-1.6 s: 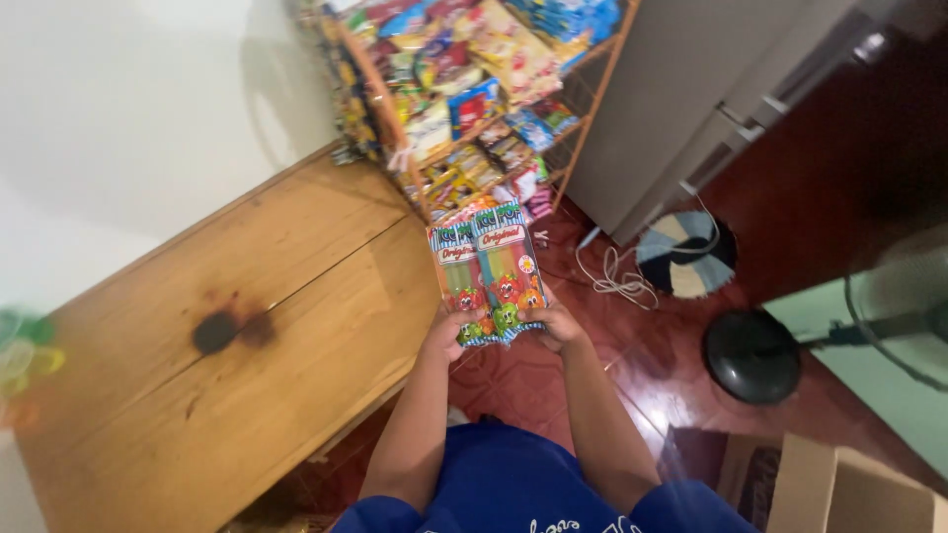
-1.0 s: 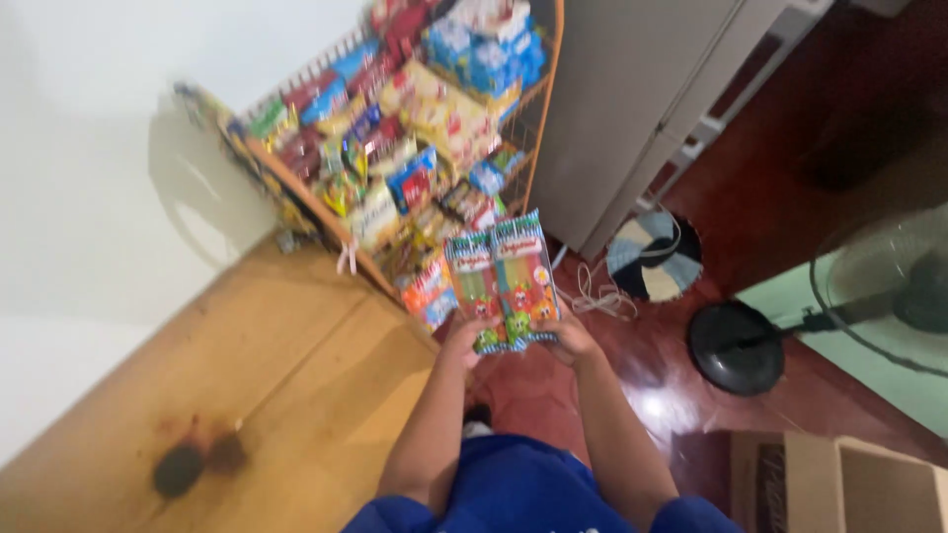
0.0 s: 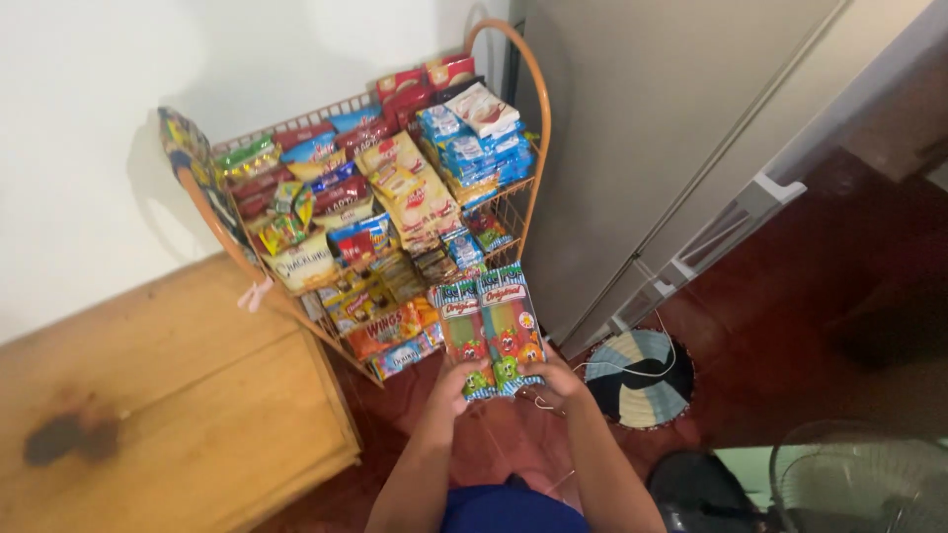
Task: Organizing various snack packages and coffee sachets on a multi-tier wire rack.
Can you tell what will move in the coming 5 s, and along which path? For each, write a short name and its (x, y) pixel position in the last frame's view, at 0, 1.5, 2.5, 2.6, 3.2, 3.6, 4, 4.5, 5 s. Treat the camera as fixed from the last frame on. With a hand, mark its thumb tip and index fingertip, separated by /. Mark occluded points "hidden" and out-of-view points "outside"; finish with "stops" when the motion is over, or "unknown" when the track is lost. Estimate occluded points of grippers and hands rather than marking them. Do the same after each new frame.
ice pop pack with blue striped ends: (464, 338) (460, 358) (433, 320) (435, 325) (390, 283) (375, 254) (368, 245) (366, 242) (356, 230)
ice pop pack with blue striped ends: (510, 327) (501, 342) (483, 339) (483, 343) (461, 280) (443, 232) (424, 209) stops
left hand: (487, 362)/(473, 336) (486, 373)/(468, 351) (454, 358)/(430, 342) (452, 350)/(421, 334) (416, 309)/(394, 298) (384, 273)/(363, 258) (370, 257)/(363, 247) (362, 259)/(349, 250) (355, 244)/(336, 245)
right hand: (519, 367)/(516, 330) (528, 373)/(513, 345) (486, 345)/(480, 332) (485, 342)/(480, 328) (466, 273)/(462, 270) (435, 225)/(438, 219) (423, 192)/(409, 193) (391, 237)/(391, 234) (382, 224)/(382, 220)

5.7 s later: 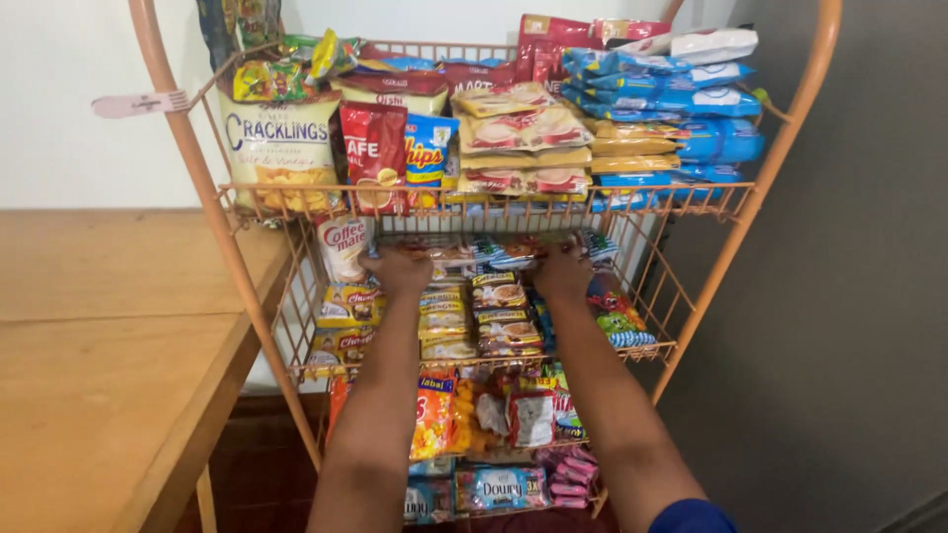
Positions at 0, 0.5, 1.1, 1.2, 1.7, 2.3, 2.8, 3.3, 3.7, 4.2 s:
left hand: (425, 259)/(384, 247) (454, 278)/(441, 250) (482, 289)/(467, 284) (486, 317)/(473, 308) outside outside unknown
right hand: (532, 266)/(548, 246) (541, 271)/(555, 244) (505, 292)/(506, 283) (499, 306)/(508, 305) outside outside unknown

